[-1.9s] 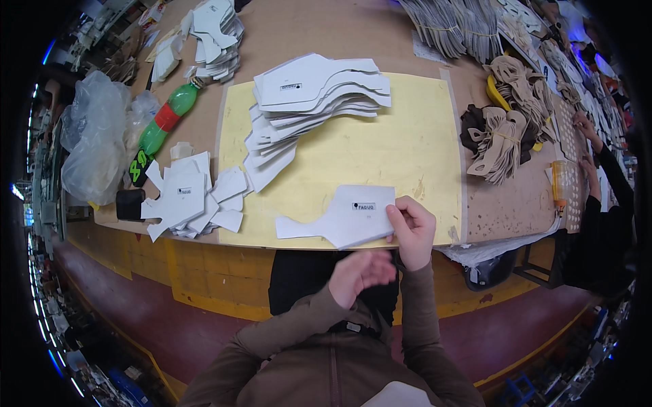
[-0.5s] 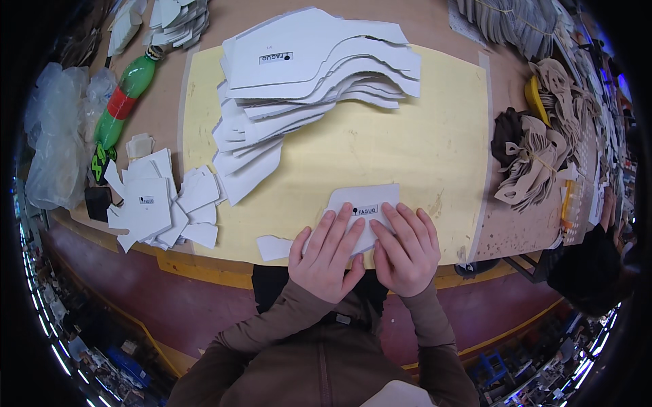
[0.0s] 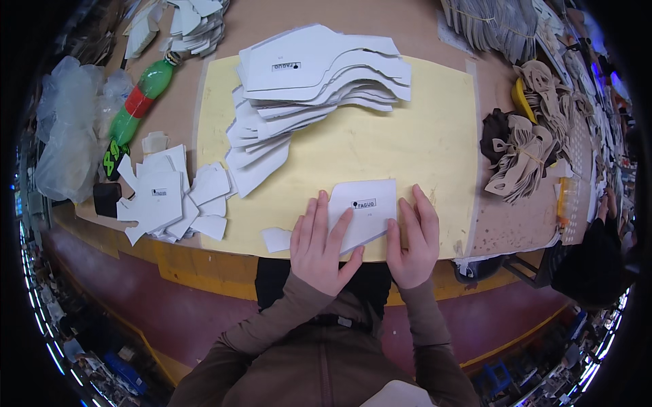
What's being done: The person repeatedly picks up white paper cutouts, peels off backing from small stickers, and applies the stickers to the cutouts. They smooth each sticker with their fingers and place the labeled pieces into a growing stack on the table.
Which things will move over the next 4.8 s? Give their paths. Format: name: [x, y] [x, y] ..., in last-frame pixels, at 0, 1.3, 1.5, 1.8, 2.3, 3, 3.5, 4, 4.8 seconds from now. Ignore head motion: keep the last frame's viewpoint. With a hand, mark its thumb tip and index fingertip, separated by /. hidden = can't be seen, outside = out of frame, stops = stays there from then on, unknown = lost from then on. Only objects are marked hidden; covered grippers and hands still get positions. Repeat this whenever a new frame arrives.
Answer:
white shoe-panel cutout with slot: [357, 218] [334, 220] [341, 218] [350, 216] [343, 212] [349, 215] [383, 247] [375, 253] [356, 205]
small FAGUO logo label: [365, 203] [361, 231] [360, 235] [370, 231] [368, 226] [373, 233] hidden hidden hidden
left hand: [352, 244]/[349, 212] [343, 266]/[346, 261] [365, 263]/[367, 259] [378, 252]/[378, 250] [371, 247]/[370, 247] [372, 259]/[370, 256] [351, 304]/[344, 302] [331, 309]/[323, 308] [369, 252]/[365, 240]
right hand: [393, 223]/[401, 203] [354, 276]/[362, 264] [372, 271]/[380, 261] [394, 264]/[398, 262] [389, 257]/[394, 260] [384, 259]/[382, 249] [417, 222]/[405, 225] [423, 202]/[416, 195] [385, 239]/[379, 241]

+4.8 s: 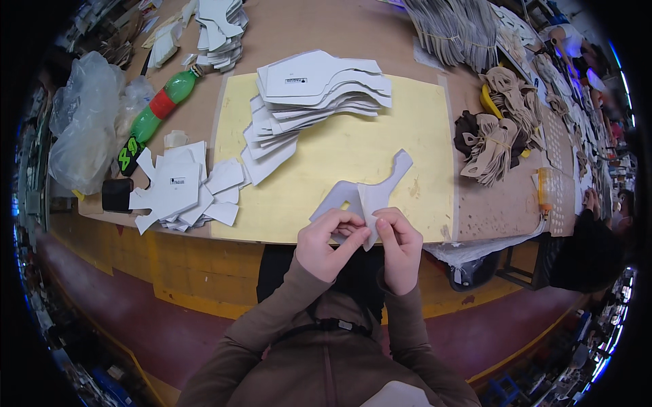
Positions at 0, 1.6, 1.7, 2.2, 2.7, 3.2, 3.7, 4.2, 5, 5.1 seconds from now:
white shoe-panel cutout with slot: [351, 198] [338, 215] [338, 215] [356, 225] [394, 194] [394, 194] [394, 194] [391, 191] [374, 305] [353, 282]
small FAGUO logo label: hidden hidden hidden [349, 244] [316, 255] [347, 212] [343, 206] stops
left hand: [364, 233]/[360, 223] [356, 239]/[353, 240] [356, 238]/[353, 240] [335, 256]/[335, 256] [316, 257]/[309, 261] [331, 219]/[339, 204] [330, 239]/[336, 213] [328, 239]/[328, 215] [352, 310]/[352, 255] [334, 286]/[338, 267]
right hand: [378, 221]/[372, 225] [382, 213]/[379, 212] [383, 211]/[380, 210] [394, 194]/[391, 191] [384, 241]/[408, 211] [355, 217]/[360, 200] [354, 230]/[355, 203] [363, 235]/[370, 204] [410, 294]/[411, 287] [388, 272]/[388, 262]

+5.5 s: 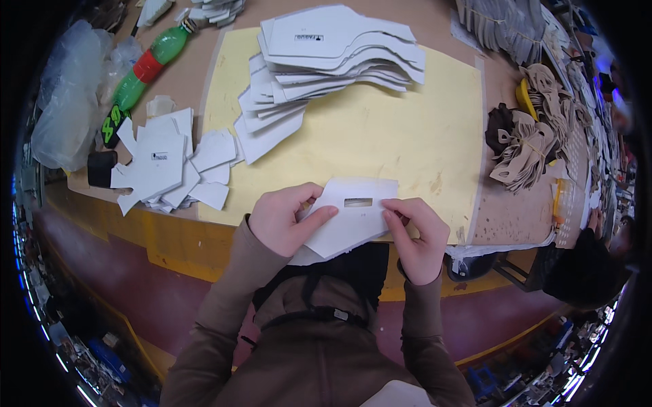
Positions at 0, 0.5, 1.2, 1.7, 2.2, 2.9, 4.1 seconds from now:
left hand: [327, 214]/[322, 205] [337, 210]/[326, 203] [334, 212]/[325, 208] [328, 218]/[323, 209] [329, 218]/[323, 208] [333, 217]/[322, 208] [340, 204]/[323, 203]
right hand: [387, 214]/[389, 202] [382, 213]/[381, 201] [382, 213]/[380, 199] [380, 213]/[379, 199] [383, 219]/[375, 201] [371, 215]/[372, 202] [382, 204]/[380, 186]

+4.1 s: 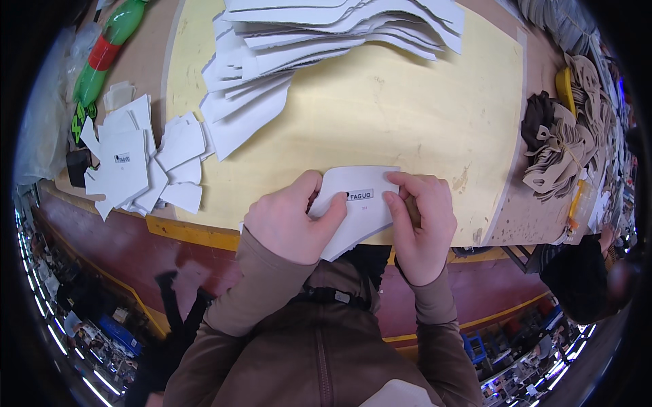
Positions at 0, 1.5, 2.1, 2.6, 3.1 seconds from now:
left hand: [340, 197]/[320, 192] [329, 201]/[315, 189] [332, 206]/[318, 187] [333, 208]/[317, 188] [331, 218]/[331, 189]
right hand: [391, 196]/[391, 177] [367, 208]/[368, 184] stops

